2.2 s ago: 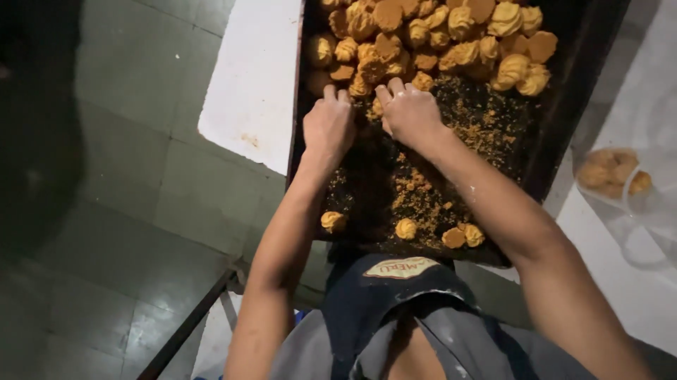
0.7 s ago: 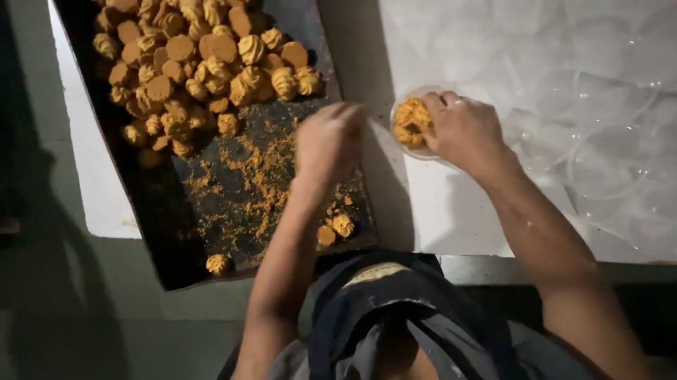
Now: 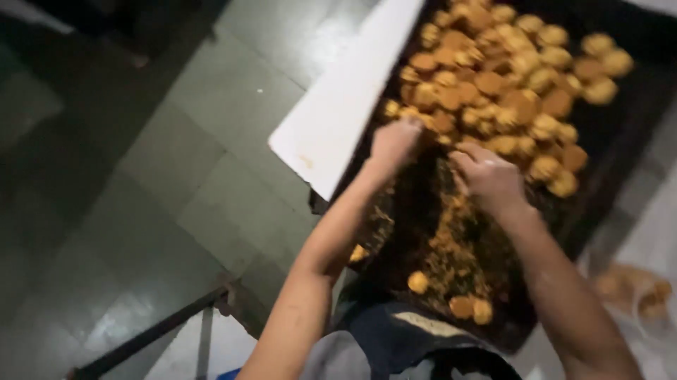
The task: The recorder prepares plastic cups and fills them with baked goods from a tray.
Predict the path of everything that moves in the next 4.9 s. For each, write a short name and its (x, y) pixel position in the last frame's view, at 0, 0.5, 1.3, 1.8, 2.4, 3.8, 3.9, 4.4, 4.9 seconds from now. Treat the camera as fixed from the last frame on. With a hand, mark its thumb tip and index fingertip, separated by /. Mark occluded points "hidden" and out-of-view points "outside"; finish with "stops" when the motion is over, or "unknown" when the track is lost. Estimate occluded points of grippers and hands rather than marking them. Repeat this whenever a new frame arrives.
orange swirl cookie: hidden (436, 173) (449, 211) (482, 216) outside hidden hidden hidden hidden
orange swirl cookie: hidden hidden (410, 101) (419, 142) (663, 306) hidden hidden hidden hidden
orange swirl cookie: hidden hidden hidden hidden hidden (464, 161) (441, 138) (553, 238) (641, 323)
orange swirl cookie: hidden hidden hidden hidden hidden hidden (414, 119) (453, 139) (641, 300)
left hand: (409, 134)/(410, 131) (416, 114)/(416, 112) (413, 120)/(410, 109) (422, 158)/(419, 150) (646, 313)/outside (424, 135)/(415, 124) (424, 133)/(416, 123) (457, 167)/(452, 144) (636, 305)/(655, 292)
right hand: (458, 170)/(458, 151) (441, 174)/(439, 168) (450, 220)/(451, 189) (471, 225)/(490, 195) outside (458, 159)/(469, 143) (439, 134)/(457, 121) (554, 248)/(572, 236) (651, 336)/(657, 319)

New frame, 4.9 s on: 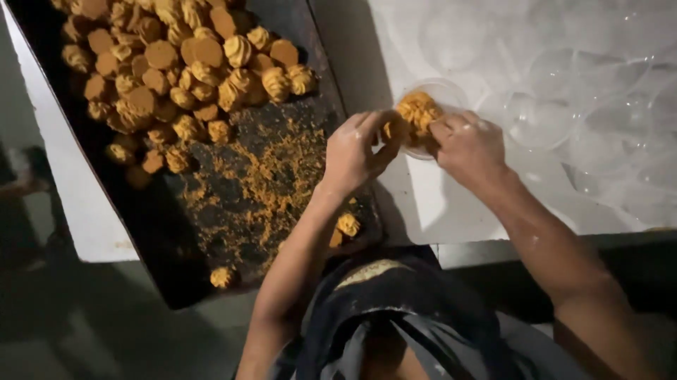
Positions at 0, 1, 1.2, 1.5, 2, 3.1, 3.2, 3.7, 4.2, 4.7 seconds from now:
orange swirl cookie: hidden hidden hidden (180, 130) (243, 162) (447, 125) hidden hidden hidden hidden
orange swirl cookie: (178, 159) (178, 159) (178, 159) (145, 151) (169, 152) (410, 121) (413, 122) hidden hidden hidden
orange swirl cookie: (282, 251) (282, 251) (282, 251) (282, 251) (282, 251) (282, 251) (282, 251) (282, 251) (271, 234) (257, 212)
orange swirl cookie: (334, 239) (334, 239) (334, 239) (334, 239) (334, 239) (334, 239) (334, 239) (334, 239) (331, 241) (310, 196)
left hand: (395, 134)/(395, 113) (232, 191)/(220, 180) (184, 185)/(167, 175) (152, 168)/(143, 149) (159, 164)/(154, 147) (410, 133)/(406, 127) (415, 140)/(407, 130) (240, 197)/(235, 169) (287, 252)/(296, 240) (277, 211)/(265, 200)
right hand: (444, 136)/(437, 119) (425, 144)/(420, 130) (280, 201)/(265, 194) (200, 147)/(174, 130) (245, 174)/(238, 147) (448, 132)/(450, 115) (469, 109)/(479, 111) (313, 204)/(314, 200) (326, 247)/(321, 229) (318, 208)/(312, 189)

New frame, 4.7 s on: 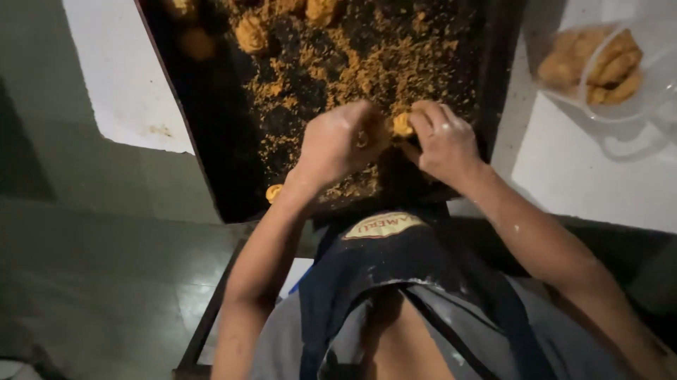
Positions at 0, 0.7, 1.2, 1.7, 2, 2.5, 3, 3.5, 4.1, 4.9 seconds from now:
clear plastic cup of cookies: (601, 69) (601, 69) (601, 69) (601, 69) (601, 69) (601, 69) (601, 69) (601, 69) (601, 69) (630, 3)
orange swirl cookie: (365, 135) (631, 57) hidden hidden hidden hidden hidden hidden hidden hidden
orange swirl cookie: (403, 125) (608, 129) (652, 98) (569, 63) hidden hidden hidden hidden hidden hidden
orange swirl cookie: (323, 8) (323, 8) (323, 8) (323, 8) (323, 8) (311, 12) (389, 84) outside (652, 53) hidden
orange swirl cookie: (252, 34) (252, 34) (252, 34) (252, 34) (256, 44) (263, 61) (269, 77) (580, 100) (585, 90) hidden
left hand: (385, 138)/(373, 121) (644, 59)/(636, 33) (560, 57)/(593, 16) (492, 8)/outside (249, 40)/(249, 20) (257, 52)/(225, 12) (291, 98)/(252, 54) (560, 122)/(598, 59) (562, 88)/(586, 65) (308, 85)/(310, 57)
right hand: (410, 141)/(414, 118) (601, 142)/(645, 134) (646, 112)/outside (570, 94)/(600, 55) (588, 86)/(607, 69) (309, 39)/outside (392, 97)/(415, 63) (671, 110)/outside (614, 75)/(665, 29) (516, 114)/(561, 56)

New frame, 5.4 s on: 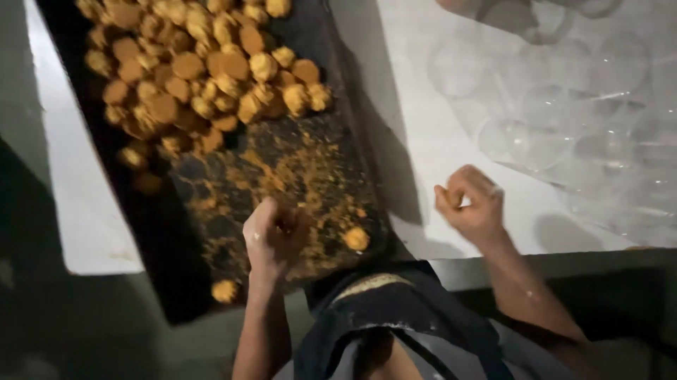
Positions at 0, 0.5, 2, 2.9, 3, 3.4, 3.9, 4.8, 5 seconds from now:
clear plastic cup: (510, 142) (553, 140) (441, 153) stops
orange swirl cookie: hidden hidden (241, 85) (462, 76) (444, 90) hidden hidden (426, 87) (426, 87)
orange swirl cookie: hidden hidden (167, 108) (275, 187) (304, 167) (429, 135) (445, 94) (438, 102) (438, 102)
left hand: (294, 212)/(283, 218) (359, 218)/(342, 170) (186, 128)/(183, 109) (277, 192)/(264, 181) (304, 174)/(287, 160) (435, 145)/(420, 125) (381, 150)/(357, 122) (277, 106)/(251, 78) (275, 112)/(256, 89)
right hand: (440, 188)/(457, 198) (531, 161)/(548, 131) (253, 104)/(234, 79) (463, 83)/(461, 68) (451, 92)/(440, 84) (478, 113)/(457, 96) (460, 91)/(448, 88) (314, 114)/(313, 92) (310, 113)/(301, 88)

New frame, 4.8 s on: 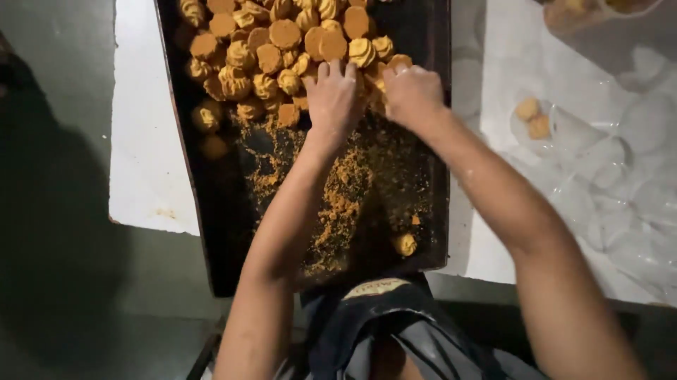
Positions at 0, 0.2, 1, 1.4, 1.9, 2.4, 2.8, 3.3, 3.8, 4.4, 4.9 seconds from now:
orange swirl cookie: (385, 87) (383, 93) (539, 125) (581, 129) hidden hidden hidden hidden hidden hidden hidden
orange swirl cookie: hidden hidden (474, 133) (517, 143) (574, 117) hidden hidden hidden hidden hidden hidden
orange swirl cookie: hidden hidden (404, 96) (404, 96) (404, 96) (404, 96) (399, 96) (528, 88) (550, 121) (623, 145) hidden
orange swirl cookie: hidden hidden (336, 95) (336, 95) (336, 95) (336, 95) (334, 91) (337, 123) (443, 149) (610, 113) (554, 113)
left hand: (364, 93)/(348, 59) (357, 98)/(344, 70) (475, 147)/(461, 123) (514, 157)/(506, 130) (499, 148)/(510, 114) (363, 153)/(349, 133) (351, 105)/(323, 79) (350, 138)/(324, 117) (455, 165)/(436, 138) (581, 162)/(590, 100) (359, 188)/(338, 166)
right hand: (394, 108)/(399, 86) (394, 108)/(394, 80) (551, 119)/(545, 114) (594, 129)/(592, 107) (573, 123)/(585, 102) (587, 111)/(591, 100) (411, 112)/(403, 89) (506, 112)/(535, 75) (563, 131)/(560, 115) (609, 116)/(615, 96) (555, 109)/(556, 99)

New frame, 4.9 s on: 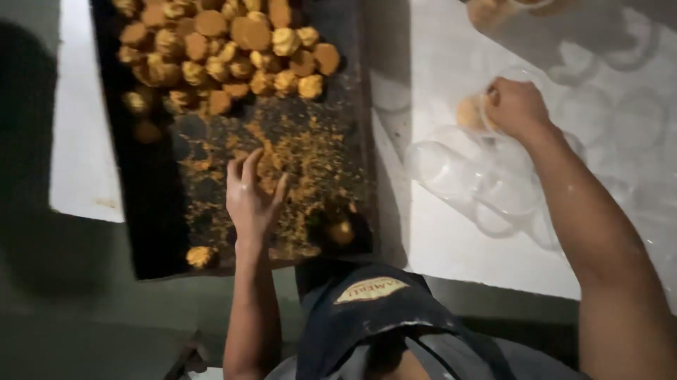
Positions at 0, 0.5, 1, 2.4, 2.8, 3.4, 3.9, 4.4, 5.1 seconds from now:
orange swirl cookie: (310, 87) (310, 87) (308, 101) (480, 102) hidden hidden hidden hidden hidden
orange swirl cookie: hidden hidden (250, 24) (373, 84) (503, 107) (494, 108) hidden hidden hidden
orange swirl cookie: hidden hidden hidden hidden hidden hidden (275, 40) (282, 44) (493, 104)
left hand: (282, 172)/(257, 149) (237, 109)/(215, 81) (267, 50)/(258, 22) (379, 82)/(376, 69) (501, 123)/(515, 76) (322, 136)/(302, 101) (241, 154)/(217, 106) (235, 174)/(206, 121) (345, 185)/(337, 138)
right hand: (490, 101)/(491, 92) (330, 81)/(335, 62) (311, 110)/(315, 97) (481, 101)/(490, 91) (520, 110)/(515, 89) (492, 121)/(491, 108) (327, 114)/(307, 78) (295, 63)/(289, 26) (509, 111)/(502, 93)

